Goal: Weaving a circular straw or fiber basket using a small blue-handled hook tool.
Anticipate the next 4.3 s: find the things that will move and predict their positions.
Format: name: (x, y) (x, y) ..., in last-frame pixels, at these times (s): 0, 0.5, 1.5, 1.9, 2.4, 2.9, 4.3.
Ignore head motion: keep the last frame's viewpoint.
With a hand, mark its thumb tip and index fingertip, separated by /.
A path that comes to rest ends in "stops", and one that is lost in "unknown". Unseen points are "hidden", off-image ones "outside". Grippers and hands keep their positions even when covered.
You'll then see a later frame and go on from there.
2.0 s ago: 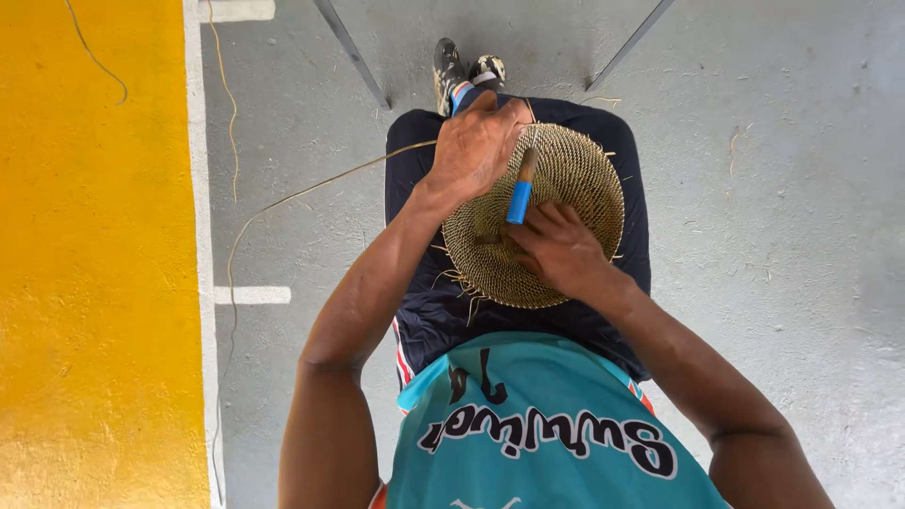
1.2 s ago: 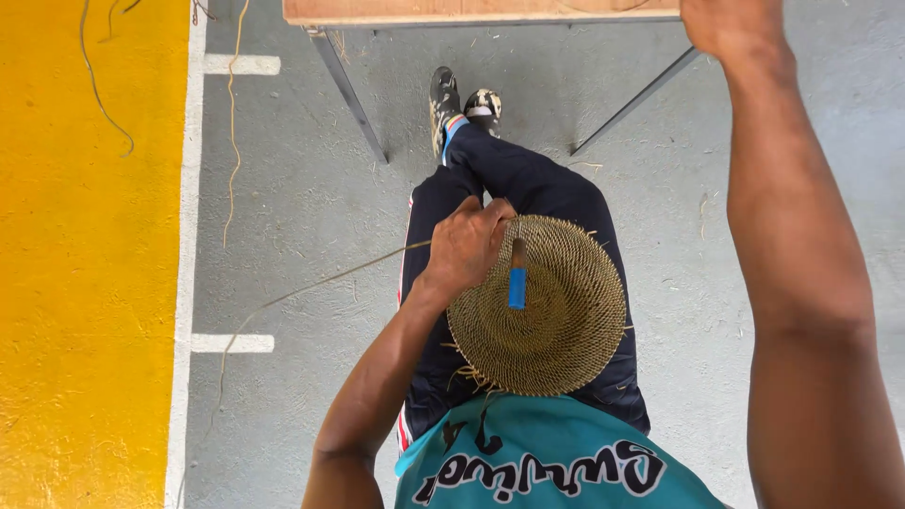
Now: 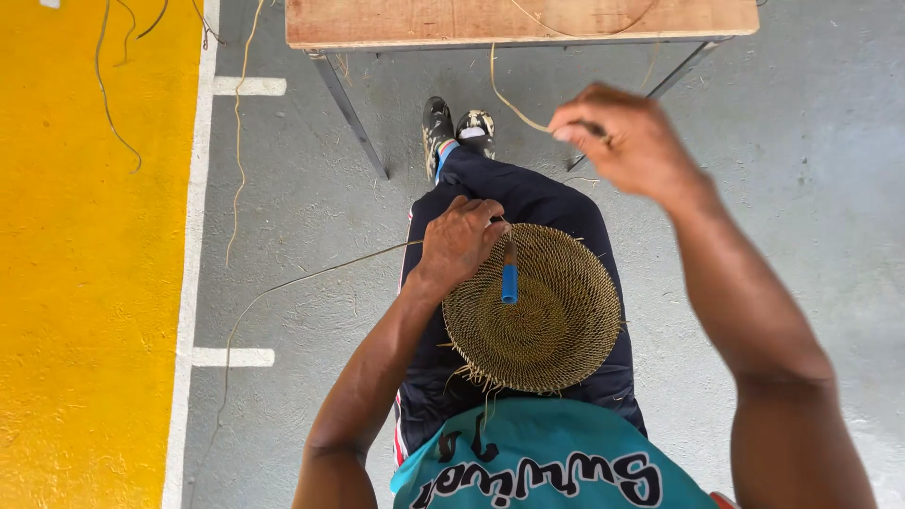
small knife: (597, 131) (609, 233) (648, 224) (656, 233) (603, 219) (583, 200) (555, 206)
pale fiber strand: (512, 107) (530, 185) (553, 220) (565, 174) (569, 159) (571, 185) (546, 205)
left hand: (505, 227)/(495, 217) (497, 163)/(500, 153) (535, 217)/(527, 188) (535, 200)/(539, 197) (538, 197)/(534, 205) (545, 212)/(538, 221) (530, 226)/(524, 233)
right hand: (562, 129)/(560, 126) (577, 224)/(573, 220) (608, 224)/(603, 220) (666, 174)/(648, 180) (600, 195)/(581, 185) (581, 205)/(561, 198) (559, 202)/(558, 191)

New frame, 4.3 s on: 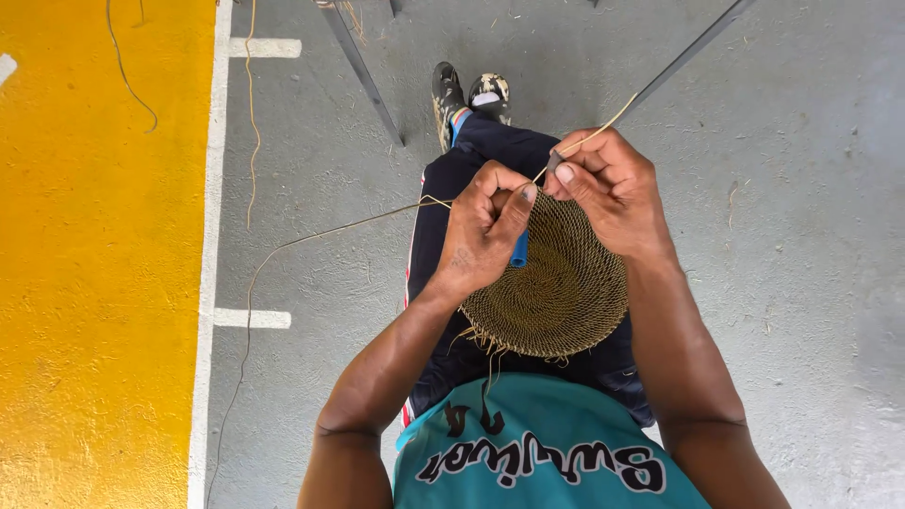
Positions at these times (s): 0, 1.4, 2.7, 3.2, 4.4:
small knife: (556, 171) (554, 196) (546, 188) (549, 194) (561, 188)
pale fiber strand: (546, 170) (556, 194) (546, 182) (547, 193) (552, 196)
left hand: (529, 190)/(523, 199) (531, 193)/(542, 217) (521, 193)/(530, 212) (524, 200)/(538, 218) (527, 205)/(533, 227)
right hand: (560, 167)/(559, 155) (564, 194)/(564, 178) (558, 184)/(559, 163) (558, 192)/(561, 169) (568, 187)/(570, 169)

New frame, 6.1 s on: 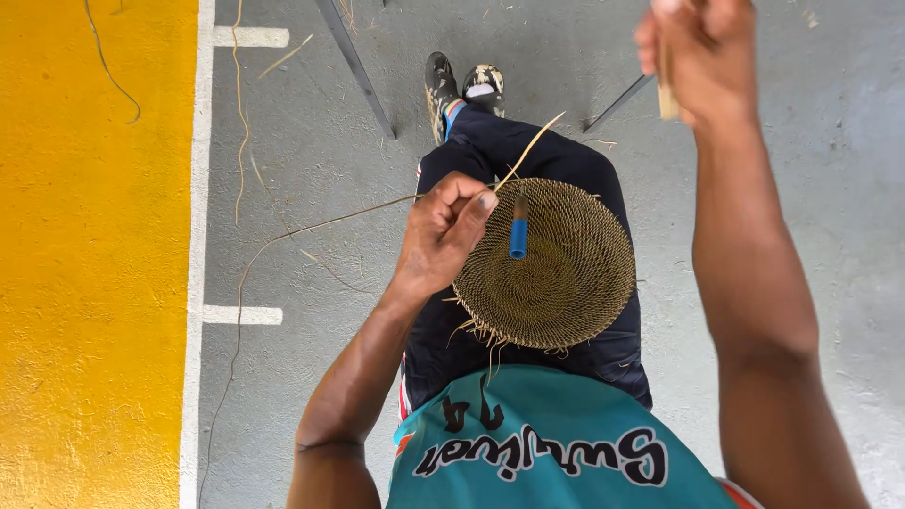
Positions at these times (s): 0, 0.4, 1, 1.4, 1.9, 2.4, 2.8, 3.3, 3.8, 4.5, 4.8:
round woven basket: (544, 263) (544, 263) (544, 263) (534, 239) (545, 253) (539, 262) (541, 264) (545, 265) (538, 265) stops
pale fiber strand: (523, 156) (517, 162) (499, 82) (577, 146) (565, 160) (588, 140) (604, 142) (591, 139) (549, 148) (597, 233) (621, 239)
long dark fiber strand: (287, 235) (287, 235) (287, 235) (308, 224) (316, 242) (315, 228) (321, 247) (317, 244) stops
left hand: (486, 196)/(485, 207) (482, 194)/(480, 204) (507, 162)/(498, 145) (514, 168)/(512, 156) (534, 182)/(534, 170) (537, 193)/(534, 185) stops

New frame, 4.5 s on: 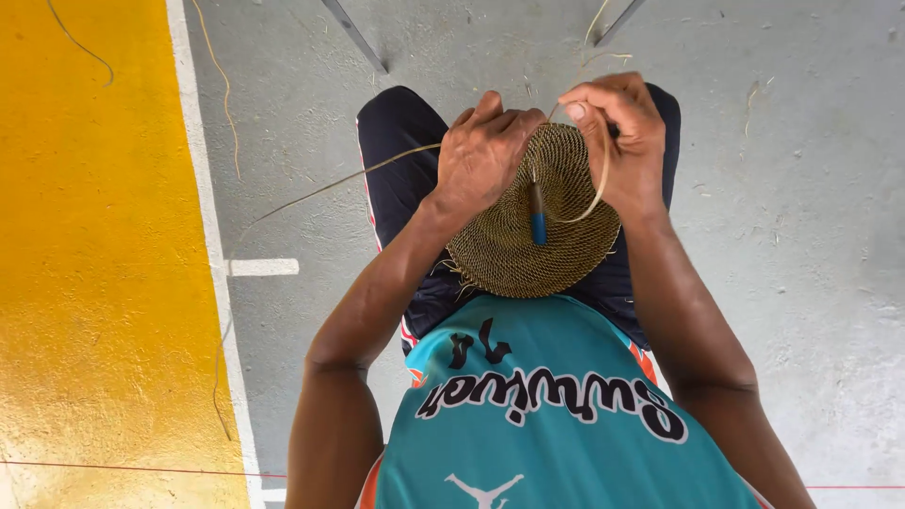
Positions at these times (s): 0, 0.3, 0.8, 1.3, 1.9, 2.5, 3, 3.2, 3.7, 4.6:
round woven basket: (534, 211) (535, 212) (537, 214) (538, 215) (539, 213) (531, 198) (535, 199) (537, 192) (545, 189) (547, 188)
blue-handled hook tool: (537, 212) (537, 212) (537, 212) (537, 212) (537, 212) (537, 212) (529, 210) (522, 193) (521, 174) (524, 170)
pale fiber strand: (604, 173) (633, 177) (631, 175) (631, 164) (634, 177) (609, 160) (611, 143) (577, 113) (592, 119) (587, 114)
long dark fiber strand: (290, 202) (294, 201) (294, 204) (297, 197) (299, 211) (293, 186) (294, 220) (298, 236) stops
left hand: (533, 131)/(537, 116) (537, 135)/(535, 121) (536, 138)/(535, 123) (539, 140)/(536, 124) (531, 151)/(535, 127) (508, 120)/(512, 110) (506, 120)/(500, 114) (501, 120)/(494, 112) stops
right hand: (571, 108)/(572, 92) (563, 102)/(570, 98) (560, 108)/(562, 103) (555, 118)/(558, 118) (554, 122)/(554, 125) (585, 98)/(597, 91) (519, 181)/(524, 165) (517, 159)/(516, 144) (519, 154)/(521, 134) (517, 155)/(517, 127)

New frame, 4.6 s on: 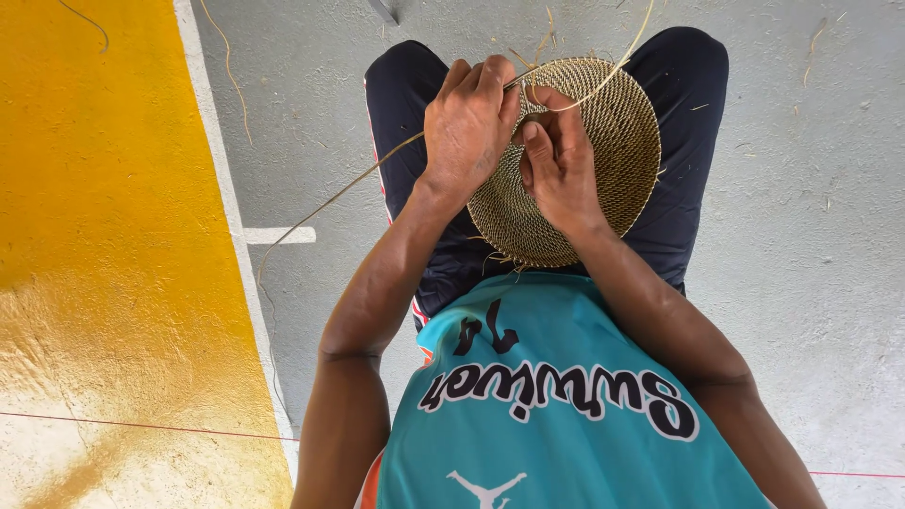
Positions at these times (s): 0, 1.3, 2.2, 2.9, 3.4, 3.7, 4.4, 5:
pale fiber strand: (611, 75) (622, 68) (627, 61) (647, 57) (650, 62) (650, 53) (647, 55) (651, 61)
left hand: (517, 86)/(503, 83) (518, 86)/(500, 78) (517, 91)/(504, 79) (519, 89)/(501, 78) (519, 92)/(502, 79) (521, 90)/(506, 70) (514, 89)/(510, 62) (514, 89)/(517, 70)

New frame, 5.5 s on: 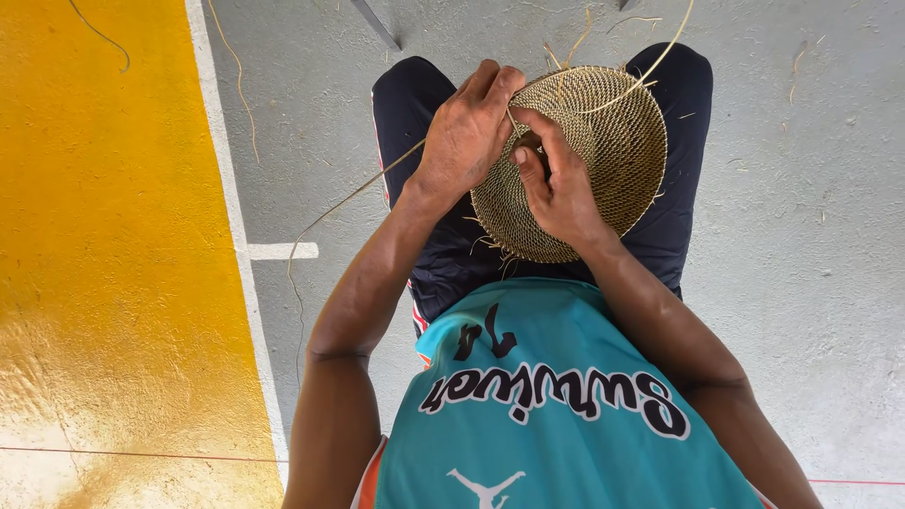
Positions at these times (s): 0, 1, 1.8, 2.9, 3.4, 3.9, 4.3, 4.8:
round woven basket: (568, 164) (551, 190) (549, 193) (550, 191) (553, 192) (554, 192) (545, 194) (545, 195)
pale fiber strand: (645, 76) (716, 119) (710, 114) (719, 153) (665, 153) (669, 136) (641, 114) (679, 141)
long dark fiber strand: (311, 225) (313, 184) (311, 209) (307, 201) (309, 199) (308, 201) (309, 202) (310, 211)
left hand: (503, 110)/(514, 84) (542, 125)/(542, 100) (559, 112)/(540, 93) (557, 108)/(570, 90) (555, 110)/(569, 87) (557, 107)/(564, 84) (556, 100)/(550, 93) (545, 92)/(539, 86)
right hand: (516, 151)/(519, 111) (596, 115)/(609, 102) (594, 109)/(606, 107) (855, 6)/outside (616, 61)/(624, 52) (594, 74)/(596, 70) (599, 110)/(594, 97) (540, 148)/(544, 122)

